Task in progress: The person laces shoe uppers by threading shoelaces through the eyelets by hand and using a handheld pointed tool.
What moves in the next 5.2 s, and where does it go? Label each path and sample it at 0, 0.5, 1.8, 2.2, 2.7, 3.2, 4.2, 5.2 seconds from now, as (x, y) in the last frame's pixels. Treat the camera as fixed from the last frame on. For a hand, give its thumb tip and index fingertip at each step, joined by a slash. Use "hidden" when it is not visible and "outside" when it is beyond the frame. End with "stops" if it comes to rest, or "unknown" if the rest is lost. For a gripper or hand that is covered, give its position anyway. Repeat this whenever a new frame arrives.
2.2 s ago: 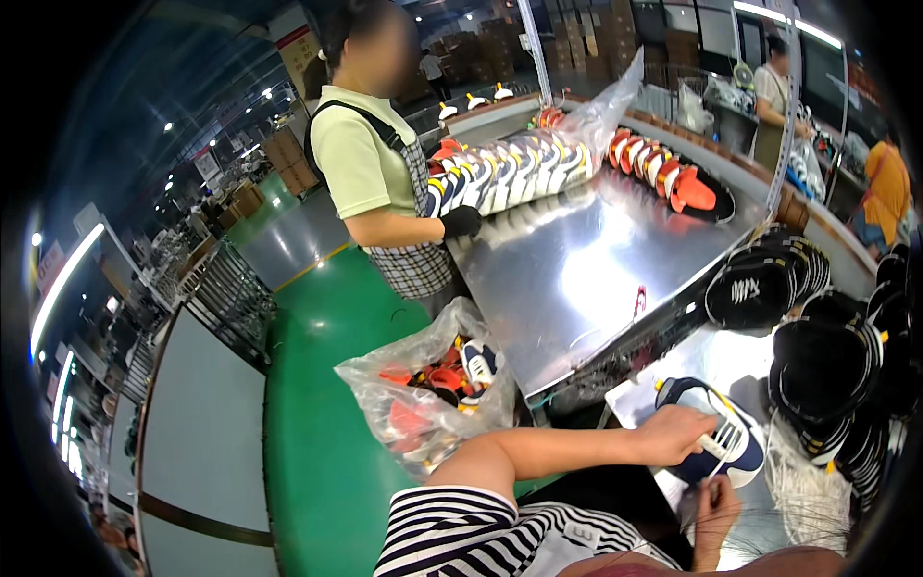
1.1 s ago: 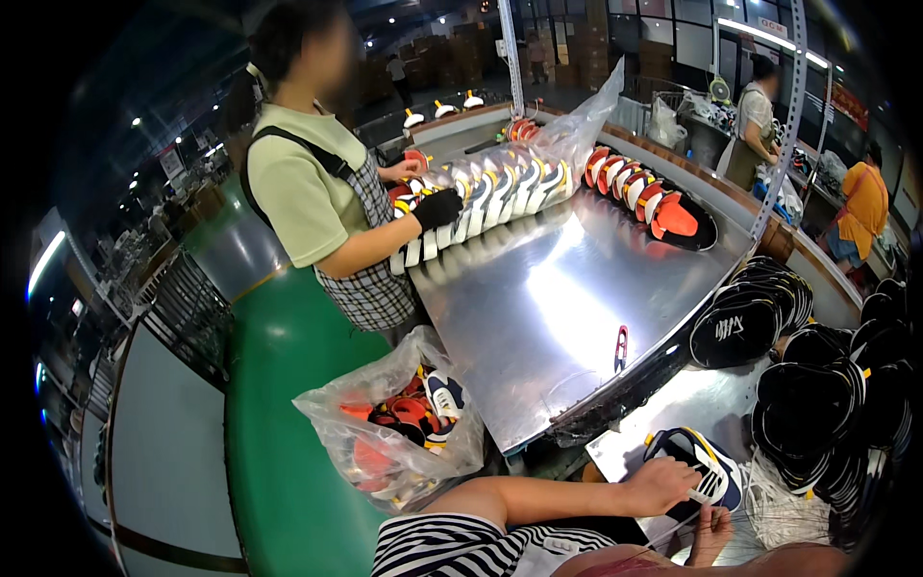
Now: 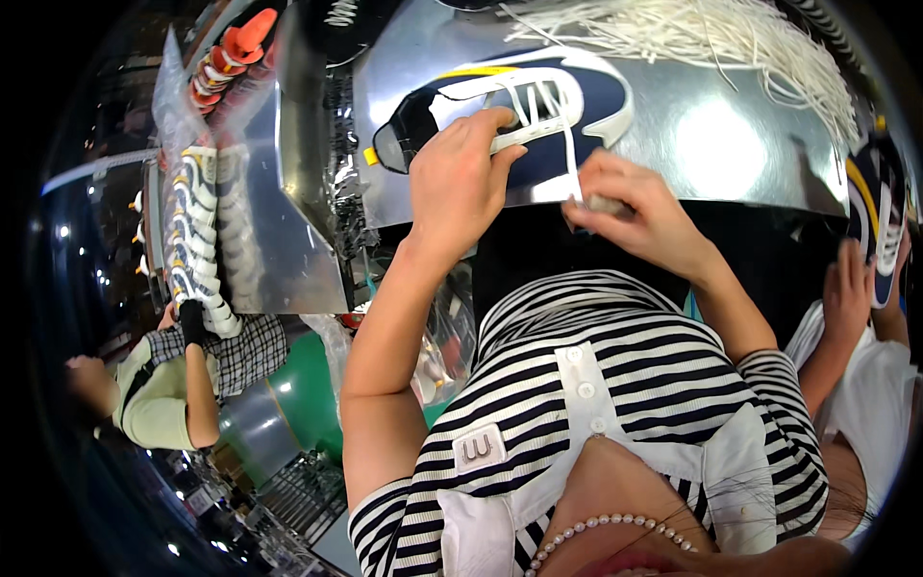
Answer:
navy, white and yellow shoe upper: (505, 118) (474, 126) (498, 139) (501, 142) (491, 149) (468, 171) (476, 180) (475, 173)
pointed lacing awl: (603, 206) (563, 155) (583, 165) (577, 169) (565, 174) (517, 158) (520, 114) (528, 129)
white shoelace: (555, 123) (504, 142) (548, 137) (554, 144) (543, 161) (512, 189) (507, 165) (516, 171)
left hand: (519, 148)/(502, 124) (486, 168)/(476, 153) (525, 158)/(506, 150) (531, 162)/(509, 154) (520, 187)/(507, 176) (505, 198)/(497, 193) (477, 142)/(456, 123) (497, 154)/(469, 132)
right hand: (575, 220)/(581, 212) (534, 166)/(539, 171) (560, 165)/(563, 148) (562, 172)/(564, 164) (548, 174)/(557, 167) (523, 169)/(520, 154) (502, 134)/(500, 124) (514, 139)/(518, 126)

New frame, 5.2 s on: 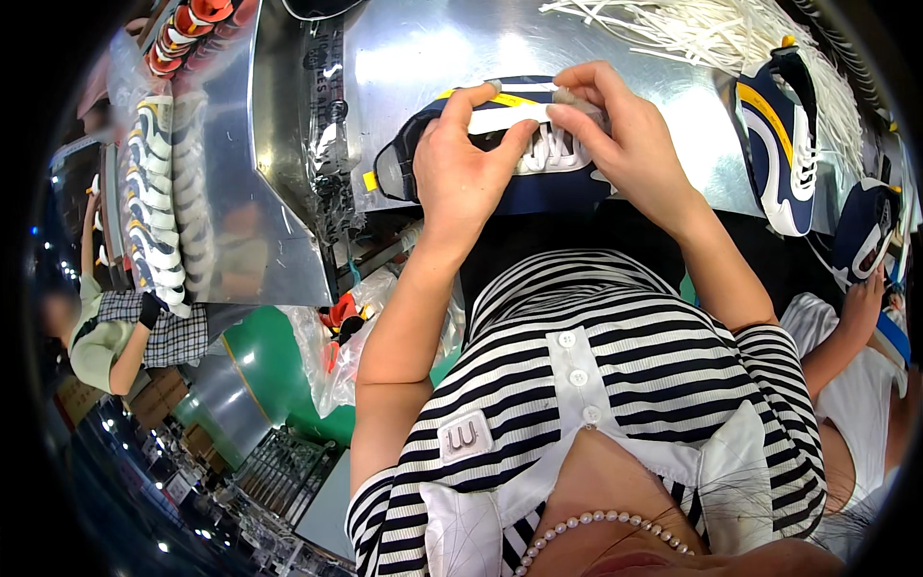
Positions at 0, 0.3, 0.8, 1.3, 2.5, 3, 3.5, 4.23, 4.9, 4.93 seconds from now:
navy, white and yellow shoe upper: (498, 144) (503, 140) (525, 146) (515, 142) (523, 101) (524, 111) (525, 111) (518, 117) (510, 115) (508, 116)
pointed lacing awl: (573, 101) (565, 124) hidden hidden (582, 168) (579, 139) (582, 123) hidden hidden hidden
white shoelace: (548, 147) (547, 147) (551, 136) (555, 126) (557, 106) (546, 107) (547, 100) (546, 104) (539, 104) (537, 103)
left hand: (524, 124)/(489, 95) (524, 128)/(487, 95) (515, 132)/(492, 95) (533, 145)/(504, 92) (507, 81)/(477, 57) (517, 147)/(505, 127) (534, 143)/(508, 130) (552, 160)/(559, 155) (523, 158)/(498, 150) (524, 155)/(496, 148)
right hand: (556, 111)/(559, 96) (564, 132)/(572, 123) (570, 118)/(564, 106) (576, 82)/(574, 76) (561, 171)/(551, 151) (546, 146)/(548, 147) (554, 133)/(557, 119) (557, 129)/(567, 141) (576, 59)/(572, 56) (575, 57)/(572, 55)

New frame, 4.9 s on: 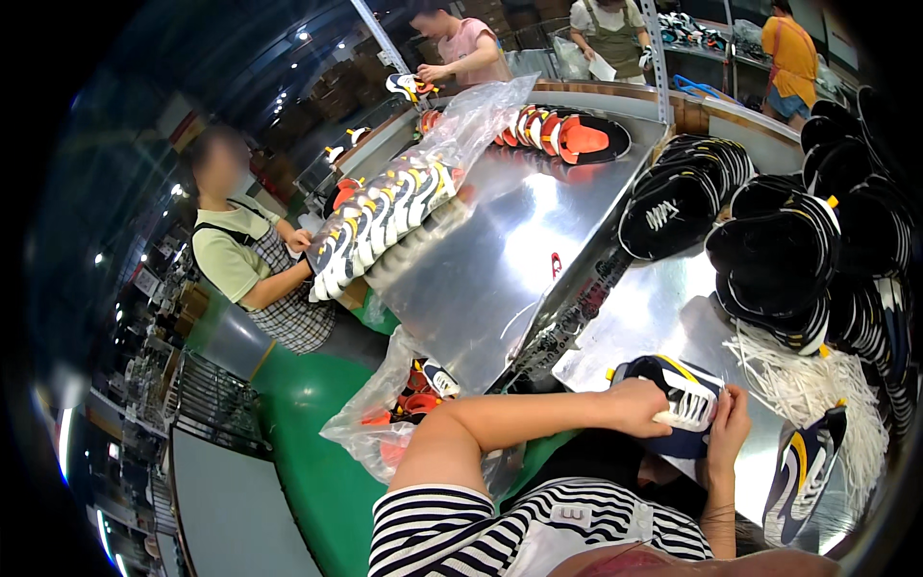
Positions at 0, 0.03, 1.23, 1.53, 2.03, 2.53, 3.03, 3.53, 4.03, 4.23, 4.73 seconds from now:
navy, white and yellow shoe upper: (675, 404) (673, 404) (817, 478) (801, 487) (819, 490) (647, 292) hidden hidden hidden hidden hidden
navy, white and yellow shoe upper: (802, 473) (802, 473) (798, 489) (798, 492) (784, 504) (641, 296) (678, 230) stops
navy, white and yellow shoe upper: hidden hidden hidden hidden hidden hidden hidden (711, 254) (655, 380) (653, 396) (653, 396)
pointed lacing awl: hidden hidden (792, 491) (784, 482) (770, 468) (756, 454) (755, 436) hidden hidden hidden hidden
white shoelace: (692, 408) (692, 407) (814, 501) (798, 513) (774, 513) (636, 296) (650, 271) (660, 248) (669, 229) stops
left hand: (665, 432)/(654, 418) (667, 430)/(655, 416) (686, 228)/(682, 217) (665, 250)/(669, 230) (758, 472)/(775, 431) (624, 270)/(623, 249) (684, 209)/(687, 189) (694, 227)/(693, 212) (708, 462)/(722, 435) (701, 400)/(711, 383) (153, 312)/outside
right hand: (727, 393)/(725, 390) (727, 392)/(726, 390) (790, 470)/(798, 467) (832, 458)/(846, 454) (833, 478)/(847, 453) (764, 443)/(759, 441) (746, 425)/(748, 421) (740, 355)/(744, 345) (759, 353)/(766, 352) (750, 352)/(755, 349) (755, 344)/(754, 342)

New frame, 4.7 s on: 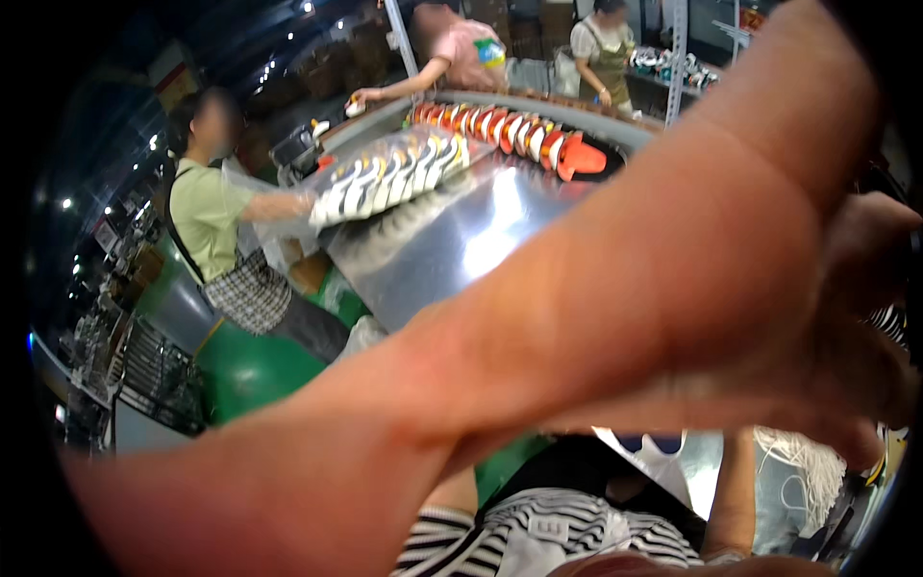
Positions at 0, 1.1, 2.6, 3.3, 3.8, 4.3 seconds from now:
navy, white and yellow shoe upper: (646, 450) (643, 416) (673, 410) (662, 400) (700, 388) (665, 384)
pointed lacing awl: hidden hidden (675, 434) (672, 420) (734, 406) (710, 412)
white shoelace: hidden (690, 431) (646, 436) (666, 421) (661, 428) (679, 418)
left hand: outside/(839, 111) (644, 379)/(622, 361) (658, 409)/(661, 405) (659, 429)/(667, 410) (670, 395)/(667, 400) (640, 411)/(643, 397)
right hand: (733, 360)/(732, 357) (661, 419)/(660, 421) (665, 430)/(664, 428) (678, 419)/(681, 414) (714, 412)/(727, 391) (696, 398)/(694, 397)

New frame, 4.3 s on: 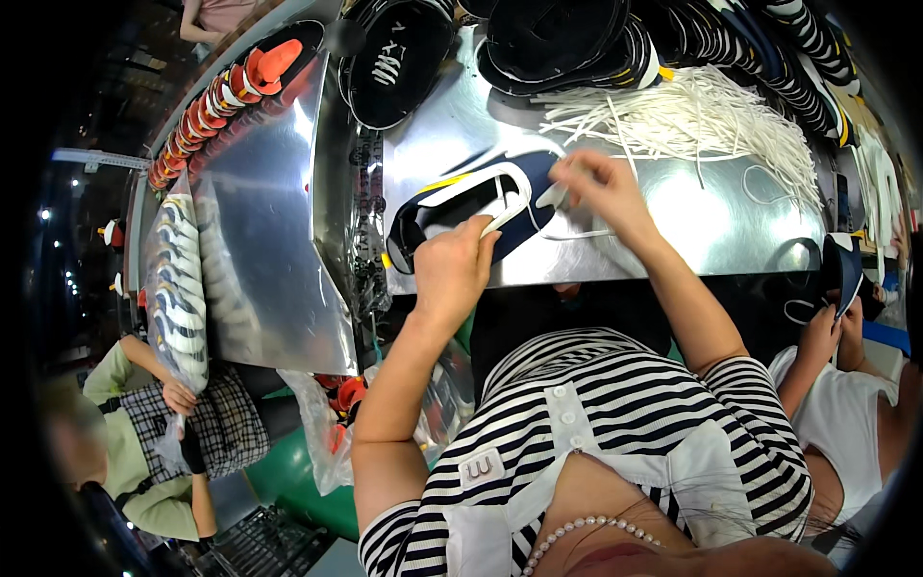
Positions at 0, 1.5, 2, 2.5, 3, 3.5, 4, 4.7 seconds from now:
navy, white and yellow shoe upper: (476, 209) (516, 202) (513, 205) (518, 202) (538, 194) (520, 207) (521, 233) (542, 220)
pointed lacing awl: (580, 176) (585, 171) (594, 194) (578, 214) (649, 176) (635, 187) (621, 199) (642, 206)
white shoelace: (548, 209) (562, 197) (564, 191) (562, 187) (571, 230) (542, 258) (563, 278) (525, 252)
left hand: (498, 237)/(487, 221) (531, 219)/(520, 203) (547, 200)/(531, 199) (549, 219)/(545, 201) (523, 221)/(533, 210) (530, 230)/(522, 227) (542, 242)/(541, 241) (436, 278)/(433, 274)
right hand: (547, 175)/(548, 173) (557, 179)/(553, 173) (586, 193)/(588, 193) (576, 220)/(580, 214) (627, 182)/(639, 167) (564, 188)/(584, 157) (582, 211)/(607, 191) (619, 215)/(633, 200)

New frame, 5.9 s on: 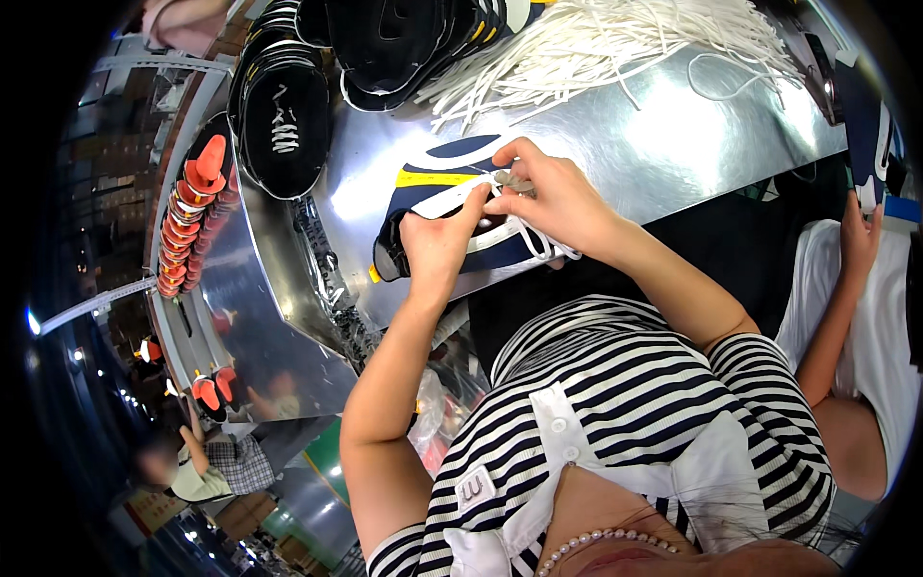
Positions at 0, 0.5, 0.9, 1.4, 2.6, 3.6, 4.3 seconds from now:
pointed lacing awl: (515, 183) (509, 191) (529, 126) (496, 153) (523, 212) (519, 188) (488, 162)
white shoelace: (534, 238) (529, 231) (518, 198) (470, 203) (501, 188) (504, 211) (513, 220)
left hand: (484, 194)/(473, 189) (477, 193)/(473, 192) (470, 203)/(468, 196) (445, 259)/(445, 249) (493, 220)/(470, 217) (498, 233)/(481, 230) (503, 253)/(446, 208)
right hand: (498, 199)/(504, 168) (518, 196)/(519, 188) (519, 144)/(521, 137) (492, 164)/(493, 145) (523, 217)/(528, 206) (505, 198)/(490, 175) (466, 176)/(457, 164)

